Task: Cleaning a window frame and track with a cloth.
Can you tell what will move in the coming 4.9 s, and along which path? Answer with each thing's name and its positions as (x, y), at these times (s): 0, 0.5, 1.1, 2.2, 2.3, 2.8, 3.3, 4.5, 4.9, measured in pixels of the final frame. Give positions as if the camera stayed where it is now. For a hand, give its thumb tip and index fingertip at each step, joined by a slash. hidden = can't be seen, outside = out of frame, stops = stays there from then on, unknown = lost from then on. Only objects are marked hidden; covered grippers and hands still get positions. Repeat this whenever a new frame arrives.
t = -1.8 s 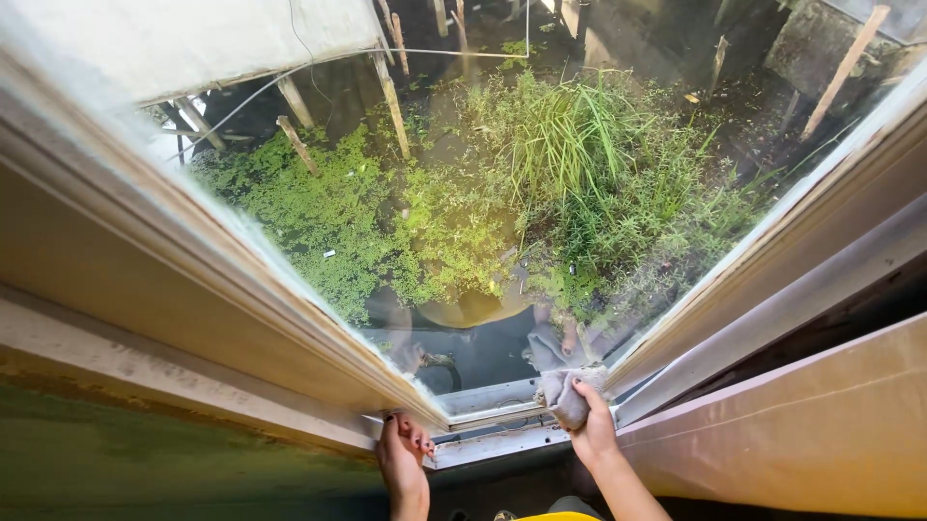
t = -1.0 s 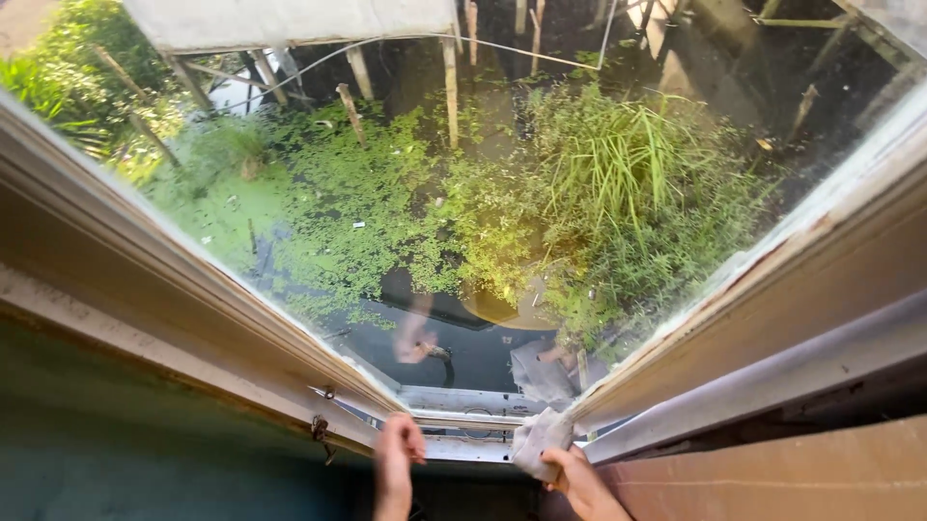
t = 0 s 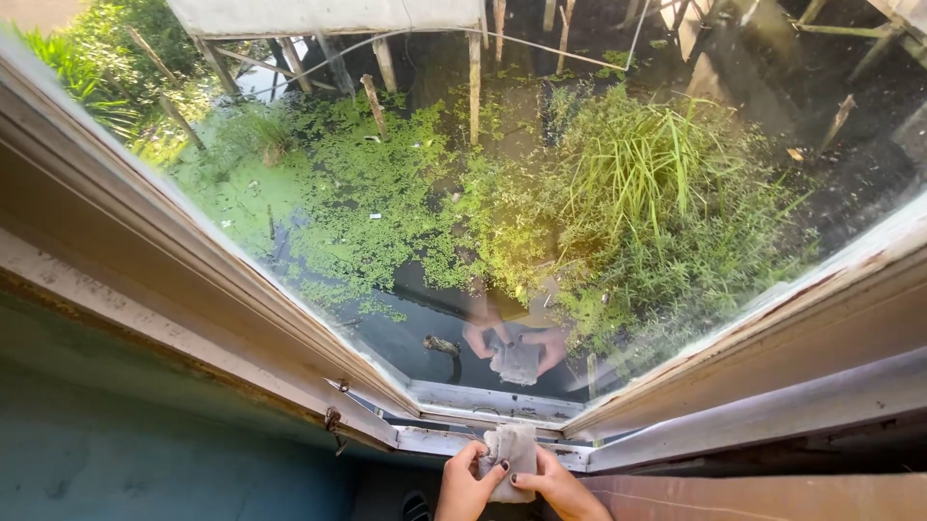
gray cleaning cloth: (510, 459) (494, 449) (463, 453) (554, 409) (553, 408) (544, 409) (535, 421) (508, 401) (408, 398)
left hand: (503, 467)/(493, 460) (472, 458)/(478, 438) (423, 460)/(447, 448) (375, 372)/(390, 390) (371, 372)/(384, 390) (343, 385)/(365, 403) (329, 381)/(361, 398) (338, 369)/(343, 380) (331, 370)/(332, 387)
right hand: (515, 478)/(507, 445) (498, 462)/(510, 427) (444, 463)/(476, 449) (548, 410)/(567, 408) (546, 410)/(567, 407) (540, 415)/(553, 406) (548, 427)/(526, 411) (519, 405)/(513, 401) (420, 391)/(418, 387)

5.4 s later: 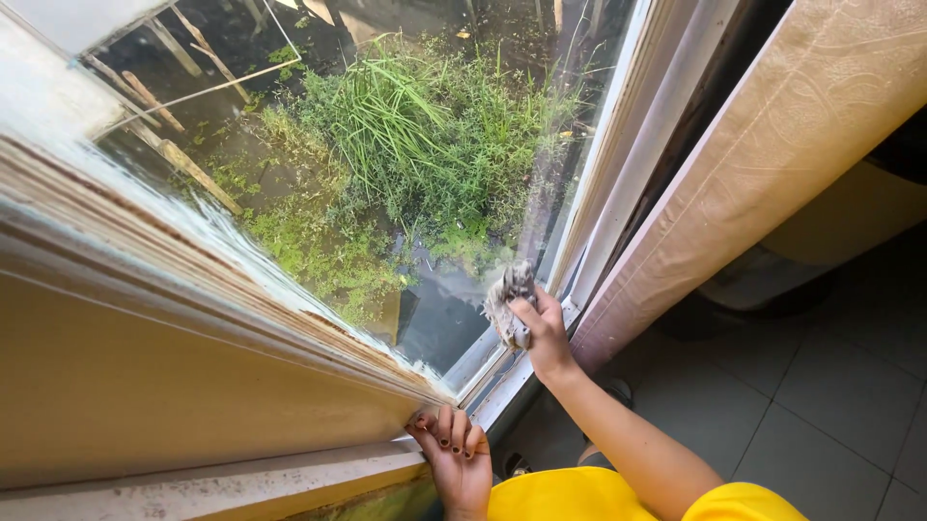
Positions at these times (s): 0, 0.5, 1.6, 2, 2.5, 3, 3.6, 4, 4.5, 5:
gray cleaning cloth: (510, 305) (521, 320) (523, 315) (550, 253) (542, 298) (555, 290) (482, 359) (473, 367) (558, 277) (546, 303)
right hand: (514, 299)/(505, 295) (522, 310)/(516, 318) (523, 304)/(518, 311) (558, 242)/(546, 239) (543, 293)/(537, 297) (553, 282)/(549, 277) (481, 356)/(477, 343) (470, 362)/(460, 352) (564, 266)/(554, 262) (546, 291)/(539, 297)

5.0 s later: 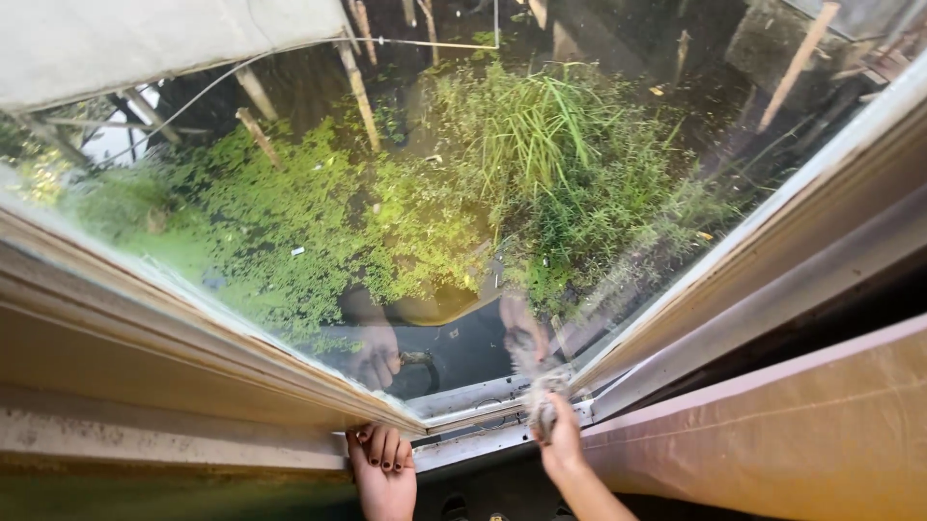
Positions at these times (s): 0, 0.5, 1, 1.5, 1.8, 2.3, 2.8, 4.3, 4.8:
gray cleaning cloth: (545, 404) (531, 404) (597, 393) (522, 414) (429, 427) (547, 404) (491, 408) (459, 411) (536, 391)
right hand: (551, 394)/(543, 393) (541, 386)/(521, 386) (605, 377)/(590, 376) (529, 402)/(520, 401) (439, 418)/(429, 417) (559, 397)/(553, 387) (501, 398)/(497, 398) (470, 406)/(467, 403) (548, 386)/(546, 383)

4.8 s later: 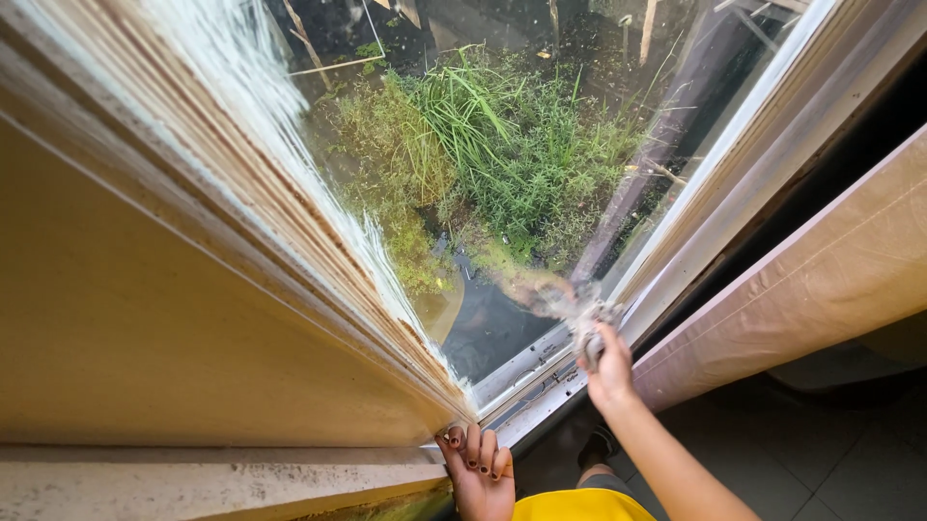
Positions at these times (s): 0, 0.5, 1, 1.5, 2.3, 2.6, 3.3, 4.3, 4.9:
gray cleaning cloth: (591, 334) (511, 403) (630, 309) (533, 379) (535, 376) (526, 389) (554, 370) (599, 337) (610, 328)
right hand: (601, 325)/(596, 324) (515, 392)/(509, 393) (643, 298)/(634, 296) (535, 373)/(528, 369) (537, 368)/(535, 359) (528, 379)/(522, 374) (555, 358)/(554, 350) (605, 327)/(594, 328) (618, 315)/(602, 322)

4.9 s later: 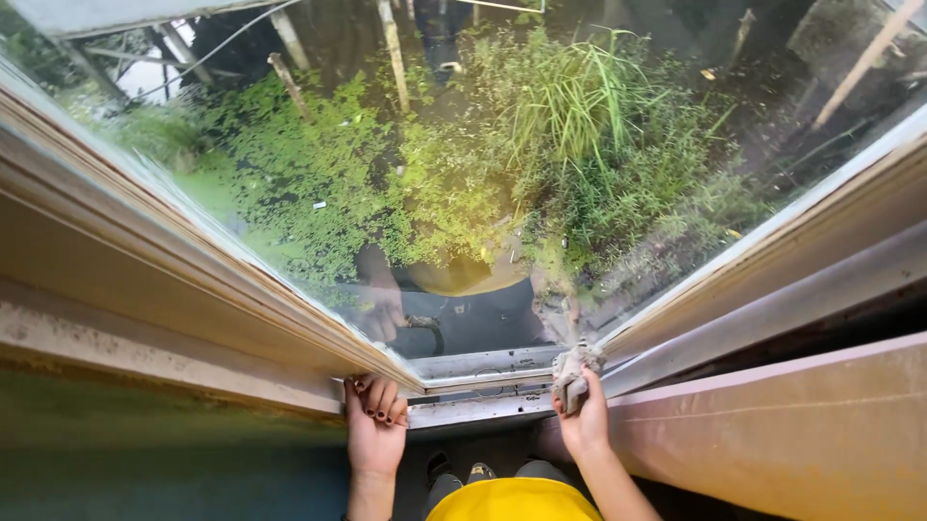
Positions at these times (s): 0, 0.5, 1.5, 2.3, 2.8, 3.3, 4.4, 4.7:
gray cleaning cloth: (574, 376) (570, 378) (543, 360) (569, 364) (416, 373) (546, 365) (506, 370) (615, 363)
right hand: (588, 369)/(570, 367) (576, 365)/(567, 367) (557, 350)/(552, 349) (577, 362)/(573, 356) (416, 370)/(413, 369) (548, 357)/(550, 343) (514, 365)/(513, 360) (627, 357)/(622, 352)

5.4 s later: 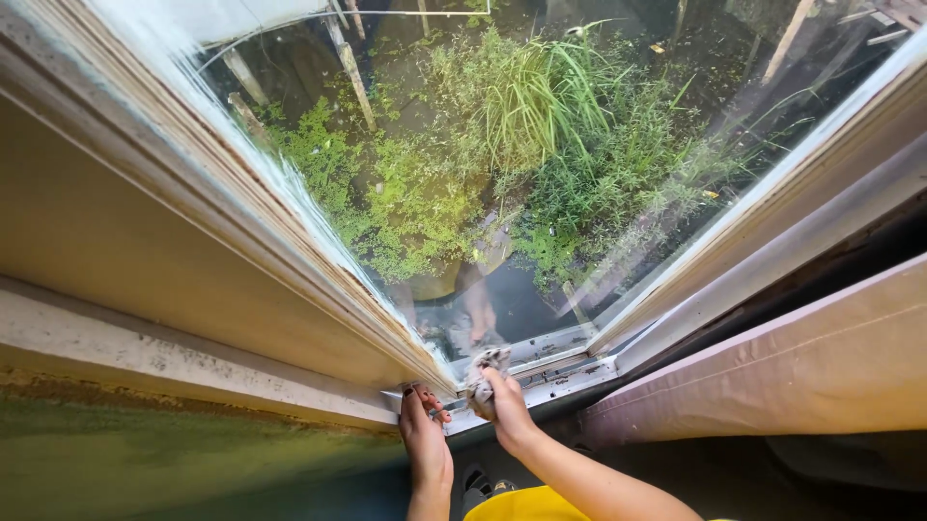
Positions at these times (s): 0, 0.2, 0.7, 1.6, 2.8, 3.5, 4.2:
gray cleaning cloth: (485, 381) (487, 381) (618, 337) (557, 354) (597, 348) (535, 348) (559, 337)
left hand: (406, 391)/(425, 399) (407, 392)/(423, 398) (407, 394)/(424, 402) (413, 391)/(426, 399) (403, 391)/(421, 396) (397, 391)/(412, 410) (389, 386)/(398, 400)
right hand: (490, 368)/(483, 375) (490, 371)/(483, 374) (632, 328)/(619, 321) (562, 339)/(547, 341) (597, 335)/(590, 345) (542, 343)/(538, 338) (560, 333)/(557, 329)

